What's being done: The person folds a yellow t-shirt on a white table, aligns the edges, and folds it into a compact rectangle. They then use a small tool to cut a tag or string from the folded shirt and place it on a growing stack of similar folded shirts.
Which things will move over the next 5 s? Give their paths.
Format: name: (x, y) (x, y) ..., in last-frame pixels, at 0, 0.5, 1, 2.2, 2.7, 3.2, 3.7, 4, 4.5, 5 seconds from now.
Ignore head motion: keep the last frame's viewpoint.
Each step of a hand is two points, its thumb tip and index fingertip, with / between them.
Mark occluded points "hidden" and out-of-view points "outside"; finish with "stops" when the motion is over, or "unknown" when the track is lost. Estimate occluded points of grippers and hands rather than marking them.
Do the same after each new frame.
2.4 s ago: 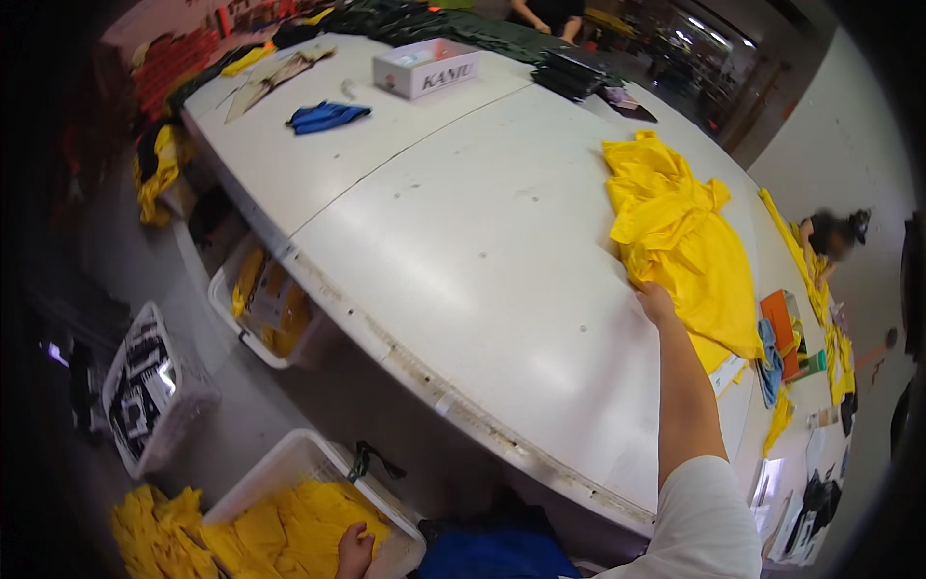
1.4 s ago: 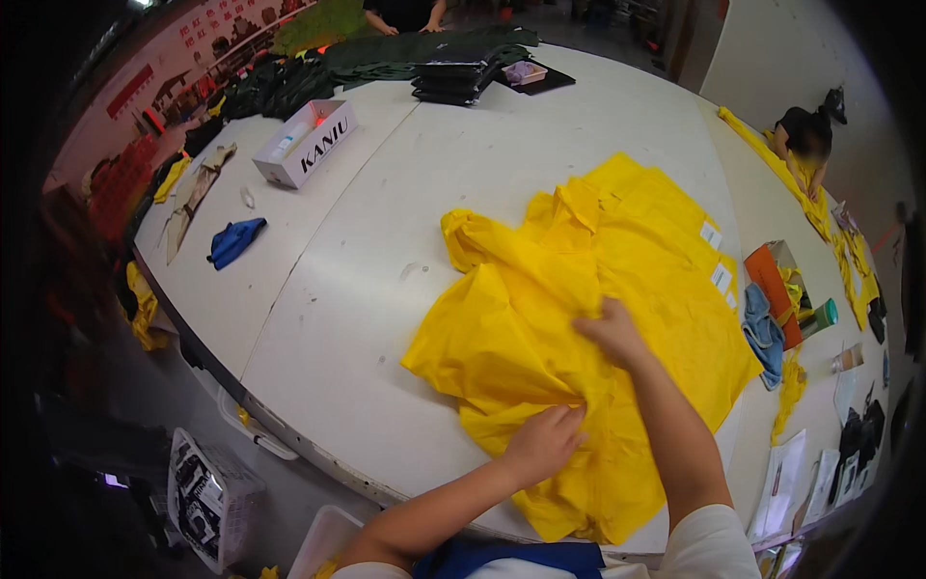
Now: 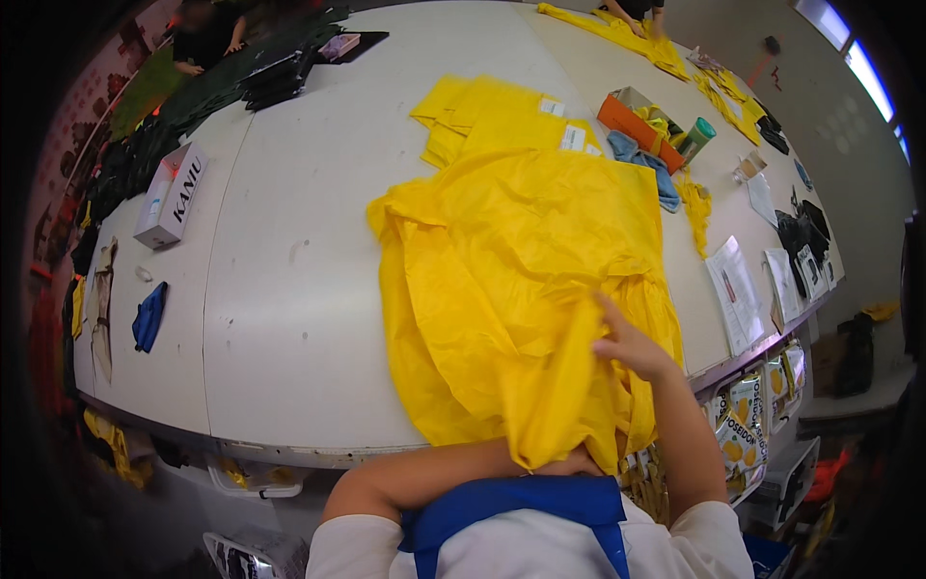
yellow long-sleeved garment: (528, 304) (546, 256) (136, 75) (351, 318) (363, 308) (393, 309) (365, 310) (398, 305) (406, 319) (415, 313)
left hand: (584, 471)/(614, 462) (503, 377)/(502, 343) unknown
right hand: (598, 352)/(601, 307) (661, 47)/(646, 24) unknown

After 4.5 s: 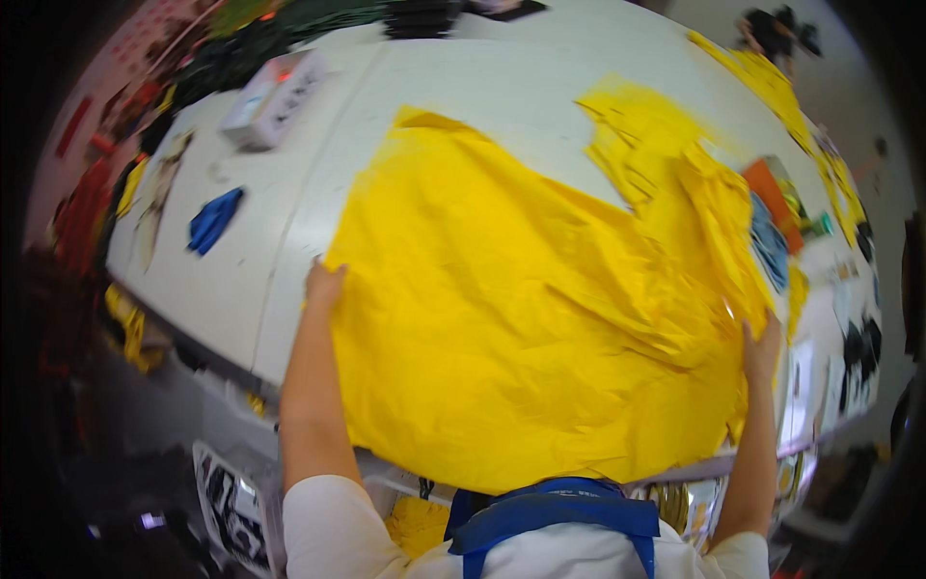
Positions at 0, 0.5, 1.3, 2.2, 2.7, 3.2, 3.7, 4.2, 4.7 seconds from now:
yellow long-sleeved garment: (535, 318) (551, 316) (571, 324) (586, 349) (596, 367) (636, 357) (885, 240) (588, 187) (584, 240)
left hand: (345, 269)/(316, 259) (296, 253)/(296, 255) (501, 283)/(496, 250) (226, 281)/(236, 276) (193, 308)/(194, 309) unknown
right hand: (749, 324)/(769, 310) (687, 317)/(703, 297) (668, 327)/(681, 307) (781, 384)/(773, 380) (780, 405)/(771, 403) unknown

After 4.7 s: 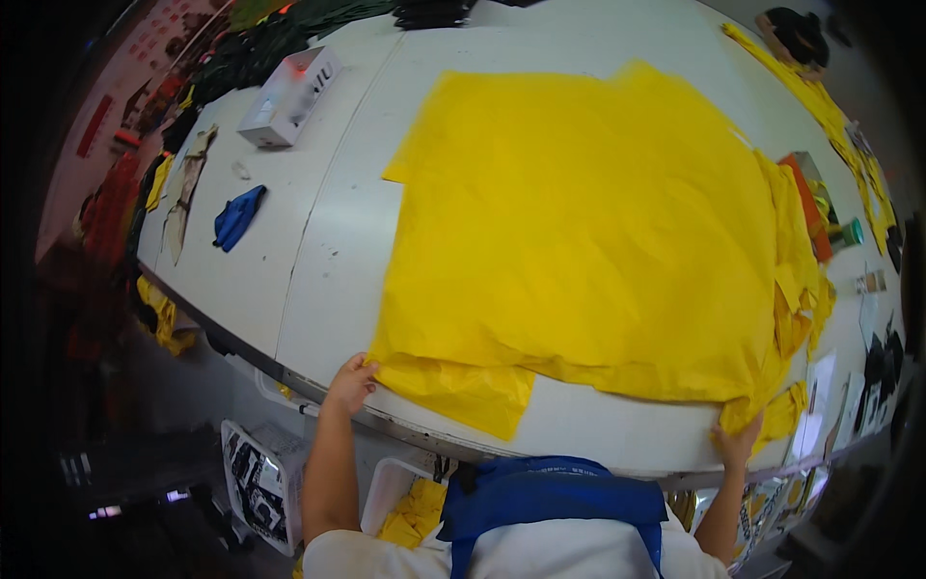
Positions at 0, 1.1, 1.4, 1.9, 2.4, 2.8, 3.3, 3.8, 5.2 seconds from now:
yellow long-sleeved garment: (593, 239) (554, 284) (590, 309) (638, 307) (662, 310) (665, 317) (665, 325) (693, 353) (638, 357)
left hand: (373, 360)/(376, 355) (320, 346)/(304, 329) (383, 356)/(368, 326) (511, 368)/(507, 332) (503, 363)/(494, 330) (521, 370)/(512, 335) (609, 422)/(618, 387) (669, 488)/(688, 464) (584, 406)/(587, 379)
right hand: (732, 424)/(764, 407) (709, 472)/(733, 452) (740, 472)/(748, 471) (759, 345)/(775, 313) (776, 370)/(784, 371) (795, 350)/(811, 350) (785, 437)/(805, 443) (804, 494)/(806, 484) (659, 451)/(653, 432)

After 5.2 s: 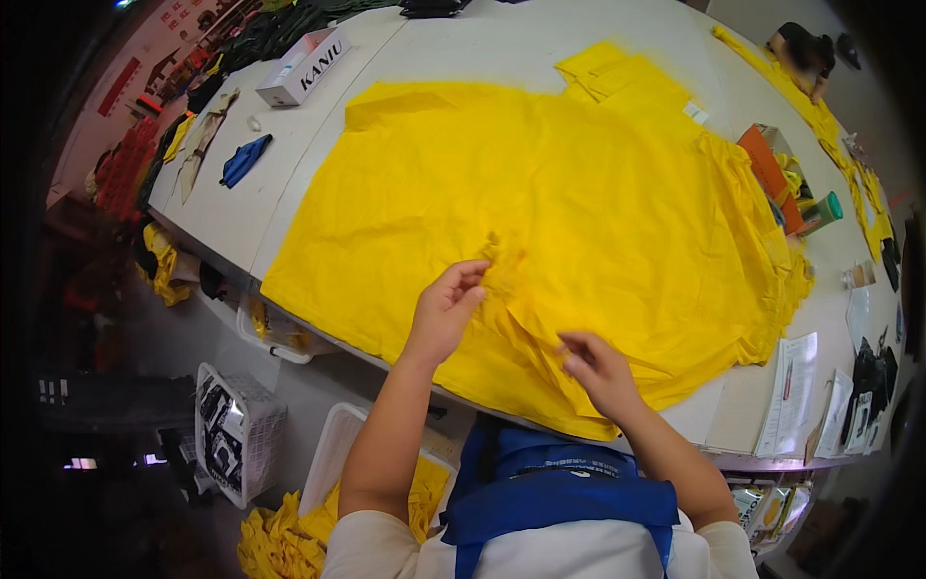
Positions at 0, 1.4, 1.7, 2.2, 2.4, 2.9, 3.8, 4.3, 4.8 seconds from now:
yellow long-sleeved garment: (535, 246) (563, 262) (537, 262) (524, 254) (525, 255) (560, 267) (531, 249) (511, 252) (496, 254)
left hand: (481, 292)/(486, 267) (397, 291)/(393, 281) (371, 283)/(366, 277) (364, 319)/(367, 317) (391, 304)/(394, 311) (361, 296)/(364, 272) (374, 260)/(372, 270) (320, 313)/(301, 322) (295, 325)/(293, 325)
right hand: (566, 359)/(562, 342) (596, 417)/(596, 387) (619, 428)/(602, 407) (613, 435)/(588, 408) (614, 433)/(586, 409) (690, 382)/(701, 359) (587, 400)/(605, 360) (636, 446)/(628, 429) (647, 444)/(636, 428)

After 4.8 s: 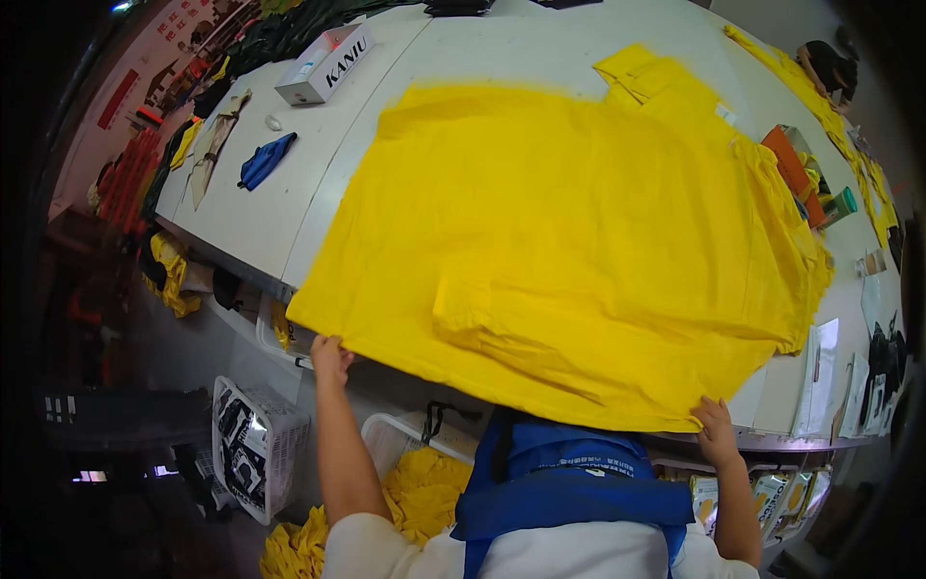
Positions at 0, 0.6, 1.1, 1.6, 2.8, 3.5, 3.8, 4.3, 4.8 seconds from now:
yellow long-sleeved garment: (564, 253) (581, 264) (562, 280) (550, 267) (659, 294) (684, 279) (680, 287) (677, 294) (672, 282)
left hand: (339, 336)/(336, 335) (539, 292)/(539, 259) (425, 228)/(404, 214) (353, 189)/(345, 189) (730, 267)/(735, 238) (668, 269)/(678, 240) (609, 222)/(602, 215) (708, 234)/(691, 232) (625, 186)/(618, 167)
right hand: (704, 430)/(695, 416) (727, 293)/(734, 294) (714, 318)/(728, 303) (707, 323)/(719, 305) (762, 205)/(767, 208) (772, 313)/(784, 283) (789, 316)/(790, 304) (768, 316)/(766, 307) (731, 319)/(737, 294)

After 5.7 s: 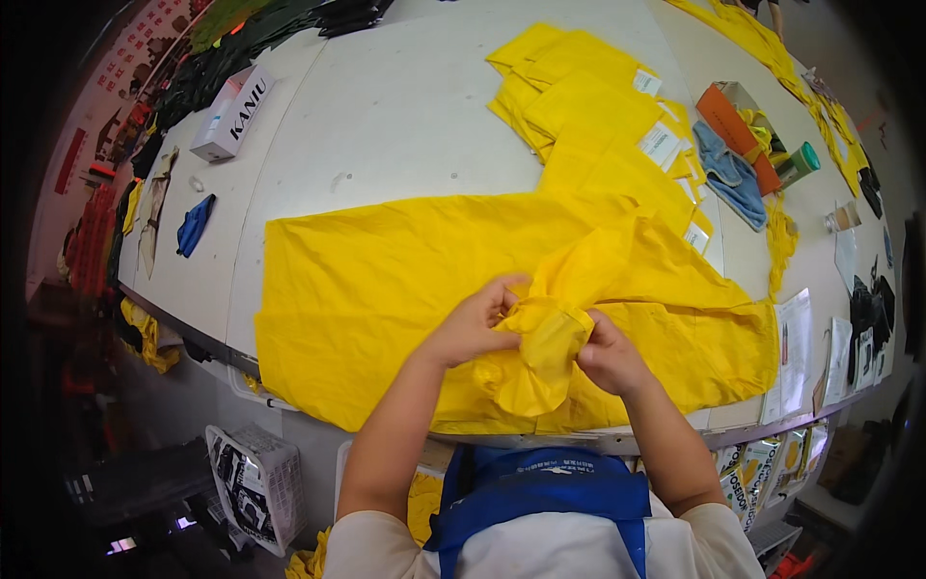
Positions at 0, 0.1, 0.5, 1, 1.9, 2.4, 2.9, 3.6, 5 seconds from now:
yellow long-sleeved garment: (506, 311) (511, 312) (534, 314) (516, 310) (494, 293) (488, 293) (493, 295) (481, 344) (508, 348)
left hand: (522, 342)/(527, 285) (539, 316)/(527, 288) (604, 377)/(610, 355) (387, 249)/(385, 238) (422, 251)/(419, 241) (381, 266)/(378, 261) (408, 209)/(413, 193) (373, 380)/(367, 387) (458, 385)/(446, 349)
right hand: (574, 363)/(562, 321) (559, 382)/(567, 317) (600, 304)/(621, 300) (634, 250)/(640, 220) (648, 235)/(649, 222) (637, 218)/(644, 213) (639, 218)/(645, 204) (679, 383)/(685, 376) (746, 312)/(742, 277)

